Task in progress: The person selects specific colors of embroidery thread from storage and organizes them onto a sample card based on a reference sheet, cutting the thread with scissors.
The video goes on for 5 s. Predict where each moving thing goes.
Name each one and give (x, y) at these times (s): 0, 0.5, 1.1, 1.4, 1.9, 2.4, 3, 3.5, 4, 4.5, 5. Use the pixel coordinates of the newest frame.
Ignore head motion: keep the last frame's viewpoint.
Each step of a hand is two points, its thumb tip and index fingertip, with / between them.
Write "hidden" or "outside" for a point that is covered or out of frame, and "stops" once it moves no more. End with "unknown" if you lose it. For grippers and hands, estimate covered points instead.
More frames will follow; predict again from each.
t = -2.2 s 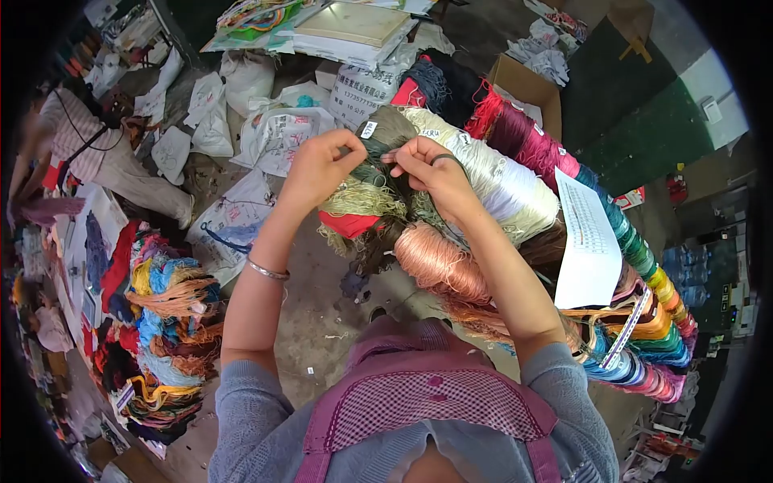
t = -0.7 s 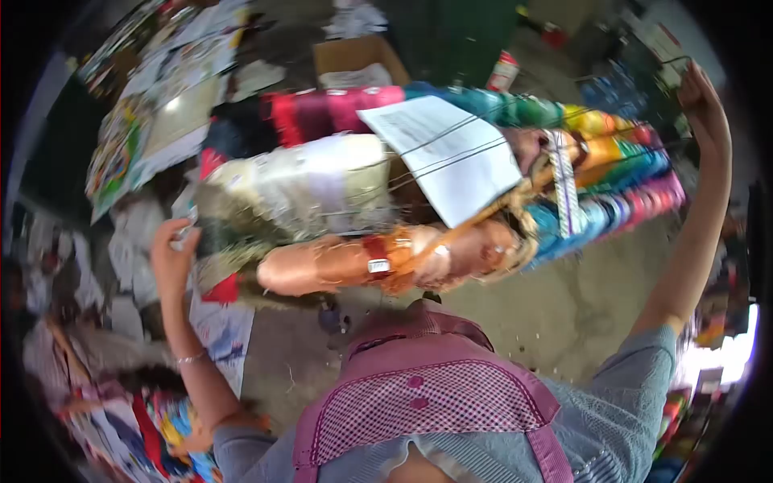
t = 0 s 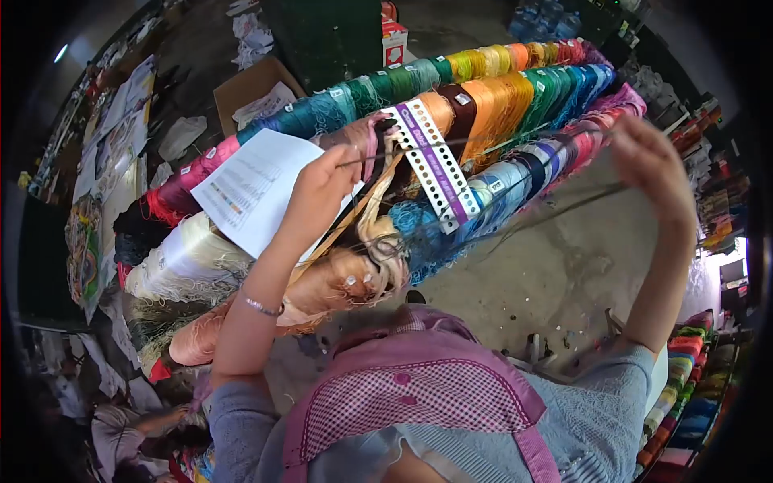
dark green thread bundle: (507, 163) (512, 157) (485, 196) (402, 194) (399, 204) (391, 198) (319, 243) (277, 293) (323, 239) (290, 276) (283, 290)
white and purple sample card: (431, 164) (432, 163) (420, 165) (429, 175) (434, 183) (440, 172) (430, 167) (409, 187) (431, 162) (430, 160) (437, 166)
left hand: (351, 169)/(359, 175) (424, 171)/(418, 180) (412, 171)/(412, 160) (407, 171)/(408, 169) (427, 179)/(433, 173) (384, 191)/(384, 197) (153, 370)/(165, 372) (397, 191)/(390, 182) (137, 346)/(136, 337) (125, 476)/(128, 471) outside
right hand: (618, 136)/(609, 133) (616, 73)/(609, 72) (422, 161)/(422, 154) (425, 176)/(426, 156) (434, 170)/(428, 146) (449, 134)/(438, 142) (431, 131)/(423, 141) (413, 147)/(405, 158) (438, 133)/(430, 137) (412, 148)/(415, 129) (301, 106)/(307, 119)

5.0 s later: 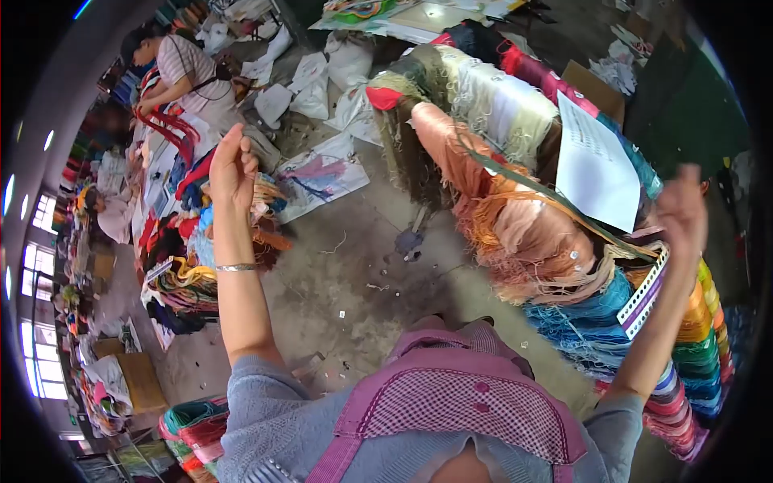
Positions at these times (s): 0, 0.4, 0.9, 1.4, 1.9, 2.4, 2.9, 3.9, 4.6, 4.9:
white and purple sample card: (646, 290) (646, 290) (646, 290) (646, 290) (646, 290) (646, 290) (646, 290) (593, 239) (622, 297) (614, 330)
left hand: (234, 133)/(240, 125) (282, 107)/(294, 86) (464, 116)/(476, 103) (447, 133)/(449, 125) (428, 127)/(432, 118) (582, 200)/(592, 185) (622, 298)/(606, 300) (596, 243)/(596, 217) (597, 310)/(613, 301) (588, 357)/(598, 347)
right hand: (688, 177)/(686, 184) (547, 196)/(497, 205) (488, 214)/(473, 195) (665, 256)/(658, 258) (668, 316)/(661, 330) (596, 230)/(566, 231) (693, 355)/(686, 353) unknown

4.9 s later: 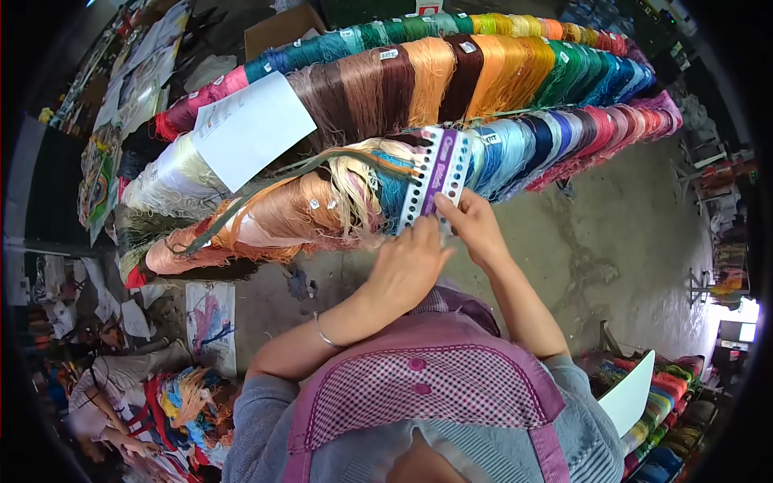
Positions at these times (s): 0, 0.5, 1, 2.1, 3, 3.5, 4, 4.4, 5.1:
dark green thread bundle: (296, 170) (291, 174) (316, 206) (200, 371) (175, 357) (151, 340) (195, 357) (198, 268) (250, 275)
white and purple sample card: (436, 185) (420, 210) (431, 176) (424, 83) (420, 106) stops
left hand: (430, 246)/(428, 228) (374, 202)/(377, 199) (231, 249)/(235, 231) (178, 369)/(184, 377) (137, 442)/(137, 439) (76, 364)/(85, 363) (113, 324)/(114, 313) (144, 301)/(150, 295) (178, 276)/(194, 283)
right hand: (441, 199)/(431, 200) (430, 194)/(415, 189) (437, 152)/(420, 148) (423, 66)/(416, 72) (544, 21)/(534, 4) (196, 362)/(204, 367) (382, 219)/(390, 234) (469, 138)/(468, 153) (243, 298)/(242, 293)

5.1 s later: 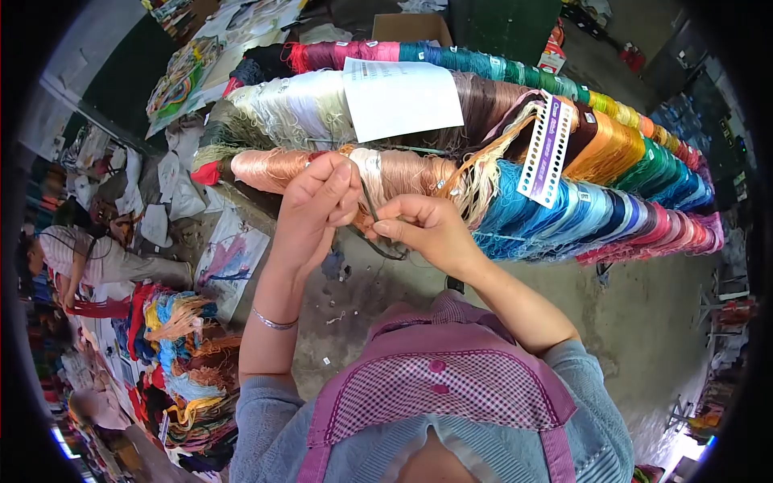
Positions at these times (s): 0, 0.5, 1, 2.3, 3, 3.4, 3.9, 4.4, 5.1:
dark green thread bundle: (372, 215) (410, 205) (430, 197) (431, 199) (424, 204) (428, 197) (442, 193) (448, 196) (431, 200)
left hand: (343, 169)/(353, 184) (408, 216)/(404, 208) (424, 209)/(422, 200) (421, 206)/(423, 195) (416, 213)/(414, 210) (408, 207)/(403, 205) (437, 209)/(437, 195) (437, 213)/(441, 203) (423, 206)/(421, 200)
right hand: (380, 226)/(374, 223) (426, 209)/(419, 206) (446, 200)/(447, 205) (446, 200)/(450, 196) (442, 211)/(446, 203) (462, 204)/(461, 204) (461, 214)/(464, 207) (462, 216)/(466, 208) (446, 210)/(441, 206)

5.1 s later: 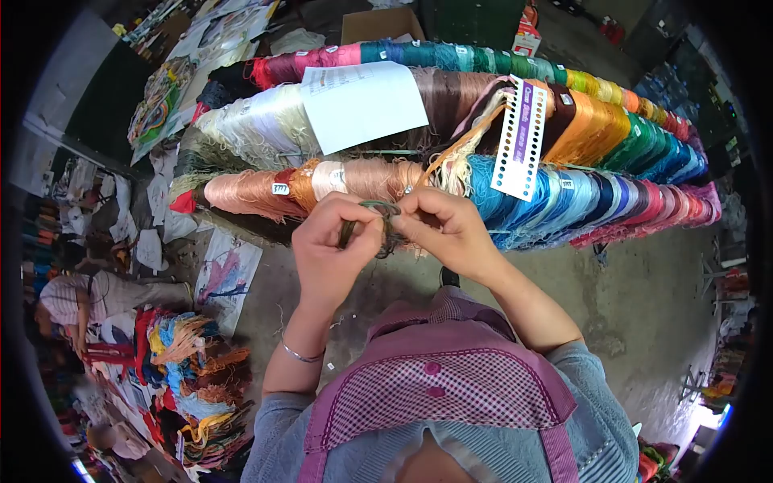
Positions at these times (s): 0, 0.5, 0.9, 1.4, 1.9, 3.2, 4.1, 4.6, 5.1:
dark green thread bundle: (384, 217) (347, 238) (293, 258) (287, 274) (276, 285) (310, 266) (311, 258) (274, 296) (230, 372)
left hand: (376, 225)/(372, 219) (311, 234)/(308, 217) (280, 277)/(268, 259) (281, 285)/(270, 277) (249, 296)/(241, 302) (292, 258)/(288, 255) (293, 256)/(292, 257) (193, 322)/(199, 319) (190, 397)/(174, 384)
right hand: (401, 225)/(398, 221) (366, 220)/(363, 223) (309, 249)/(307, 244) (295, 258)/(292, 250) (299, 253)/(297, 250) (310, 243)/(299, 232) (315, 233)/(313, 226) (344, 131)/(335, 137) (277, 101)/(261, 95)

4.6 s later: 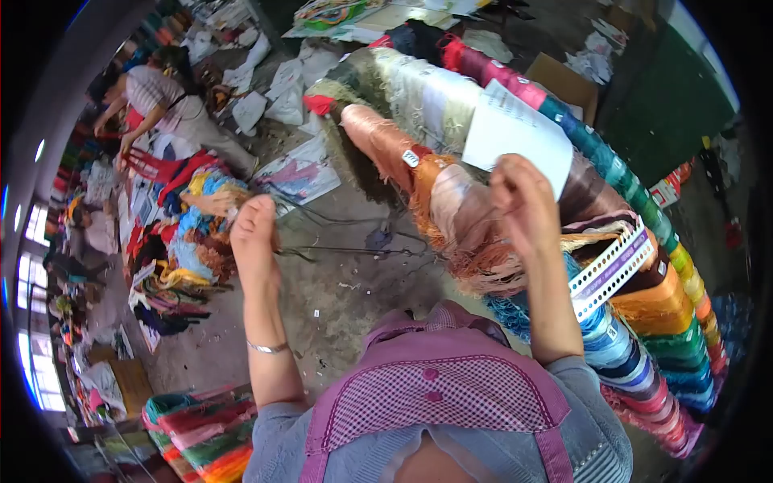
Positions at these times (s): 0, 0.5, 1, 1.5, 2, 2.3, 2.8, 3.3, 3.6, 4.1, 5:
dark green thread bundle: (356, 239) (261, 264) (306, 250) (362, 233) (498, 248) (536, 285) (624, 351) (660, 391) (643, 296) (616, 283) (606, 295)
white and purple sample card: (612, 268) (612, 268) (612, 268) (612, 268) (612, 268) (612, 268) (612, 268) (611, 272) (621, 286) (612, 291) (610, 317)
left hand: (265, 202)/(271, 205) (204, 253)/(199, 233) (188, 356)/(183, 351) (351, 228)/(355, 218) (430, 206)/(431, 207) (416, 176)/(410, 190) (564, 362)/(609, 322) (606, 252)/(597, 253) (612, 277)/(614, 268) (603, 276)/(606, 273) (597, 297)/(600, 295)
right hand: (508, 166)/(498, 164) (480, 102)/(467, 83) (607, 86)/(614, 93) (369, 223)/(371, 232) (568, 299)/(579, 292) (694, 401)/(690, 402) (612, 354)/(620, 348) (709, 399)/(702, 404) (640, 304)/(644, 298) (606, 291)/(617, 286) (625, 294)/(639, 280)

